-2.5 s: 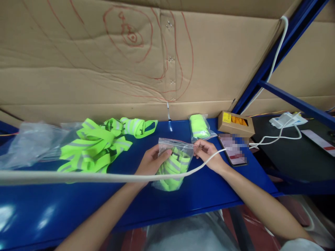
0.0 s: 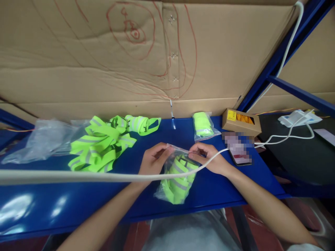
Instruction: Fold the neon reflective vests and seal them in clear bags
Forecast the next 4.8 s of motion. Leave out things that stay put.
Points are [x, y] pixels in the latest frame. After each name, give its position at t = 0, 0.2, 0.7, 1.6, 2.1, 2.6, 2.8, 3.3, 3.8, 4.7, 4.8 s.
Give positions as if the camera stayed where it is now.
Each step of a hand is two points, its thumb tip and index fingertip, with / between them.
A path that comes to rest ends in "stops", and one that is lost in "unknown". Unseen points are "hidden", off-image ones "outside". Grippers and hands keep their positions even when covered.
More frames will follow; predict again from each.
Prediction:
clear zip bag with rolled neon vest: [178, 176] [178, 176] [176, 183] [175, 186] [176, 184] [179, 170] [178, 171] [189, 141] [191, 152] [216, 117] [220, 116]
left hand: [174, 149]/[173, 153] [174, 149]/[173, 153] [181, 156]/[178, 158] [181, 157]/[179, 159] [170, 156]/[177, 156] [171, 149]/[170, 151] [171, 148]/[168, 153] [168, 143]/[173, 137] [178, 146]/[188, 148] [180, 153]/[179, 146] [182, 154]/[181, 149]
right hand: [188, 156]/[190, 157] [188, 156]/[190, 157] [186, 159]/[188, 161] [185, 161]/[185, 160] [189, 159]/[189, 159] [195, 150]/[193, 151] [195, 150]/[194, 152] [204, 139]/[202, 137] [202, 156]/[195, 157] [217, 121]/[226, 111] [212, 127]/[218, 116]

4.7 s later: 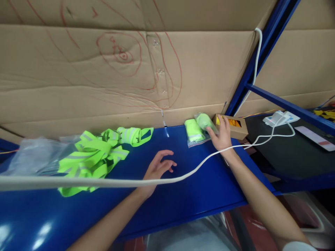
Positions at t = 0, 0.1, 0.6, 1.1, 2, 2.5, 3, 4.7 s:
neon reflective strap vest with black buckle: [133, 136] [133, 136] [133, 136] [133, 136] [133, 137] [150, 141] [176, 158] [154, 172]
left hand: [172, 161]/[172, 154] [174, 162]/[174, 157] [178, 167]/[180, 167] [112, 150]/[94, 133] [119, 144]/[126, 128] [145, 144]/[143, 132] [175, 163]/[169, 150] unknown
right hand: [206, 127]/[214, 117] [202, 133]/[207, 122] [205, 133]/[205, 126] [178, 174]/[176, 175] [179, 173]/[178, 176] [176, 177]/[171, 164] [183, 157]/[179, 144] [142, 162]/[142, 135]

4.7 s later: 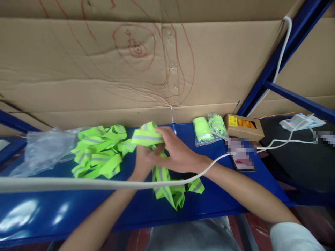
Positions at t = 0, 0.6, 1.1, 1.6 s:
neon reflective strap vest with black buckle: [162, 167] [158, 160] [163, 160] [174, 168]
right hand: [151, 156]/[152, 130] [203, 160]/[190, 152] [202, 155]/[196, 148] [192, 161]/[191, 150]

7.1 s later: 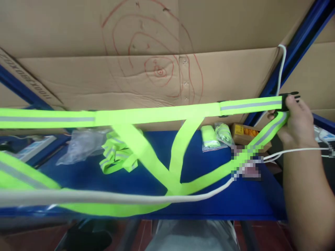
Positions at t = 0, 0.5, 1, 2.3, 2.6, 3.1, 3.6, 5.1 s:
neon reflective strap vest with black buckle: [175, 157] [176, 164] [182, 169] [179, 178] [177, 178] [177, 189] [178, 188] [175, 181]

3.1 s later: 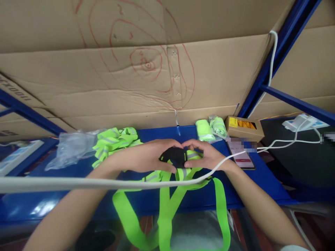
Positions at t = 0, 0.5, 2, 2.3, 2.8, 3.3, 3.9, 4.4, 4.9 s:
neon reflective strap vest with black buckle: [172, 185] [173, 184] [172, 177] [176, 182] [165, 157] [185, 134] [215, 153] [198, 153] [194, 168]
left hand: [175, 169]/[183, 151] [171, 159]/[170, 156] [160, 144]/[162, 140] [169, 186]/[170, 176] [162, 173]/[163, 163] [173, 155]/[159, 129] [180, 195]/[182, 160] [166, 137]/[169, 133] [178, 140]/[180, 136]
right hand: [184, 166]/[181, 149] [190, 158]/[193, 158] [179, 155]/[178, 144] [179, 163]/[176, 154] [164, 109]/[163, 110] [191, 107]/[193, 98] [240, 132]/[244, 121] [219, 154]/[223, 147] [214, 191]/[218, 185]

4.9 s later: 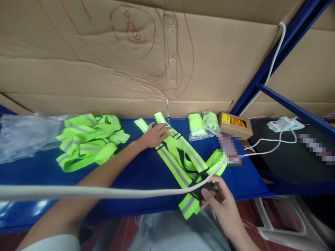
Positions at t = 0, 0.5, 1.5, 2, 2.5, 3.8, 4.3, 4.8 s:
neon reflective strap vest with black buckle: [184, 164] [169, 161] [152, 142] [150, 116] [163, 128] [185, 114] [171, 142] [176, 153]
left hand: [168, 133]/[171, 129] [154, 141]/[160, 137] [156, 145]/[138, 108] [131, 120]/[156, 94] [172, 135]/[182, 126] [189, 187]/[196, 165] [147, 124]/[153, 123] [159, 127]/[165, 128]
right hand: [204, 189]/[208, 182] [183, 206]/[181, 182] [169, 126]/[156, 121] [167, 77]/[157, 73] [158, 78]/[156, 79] [201, 60]/[202, 63] [203, 157]/[189, 152] [198, 191]/[189, 178]

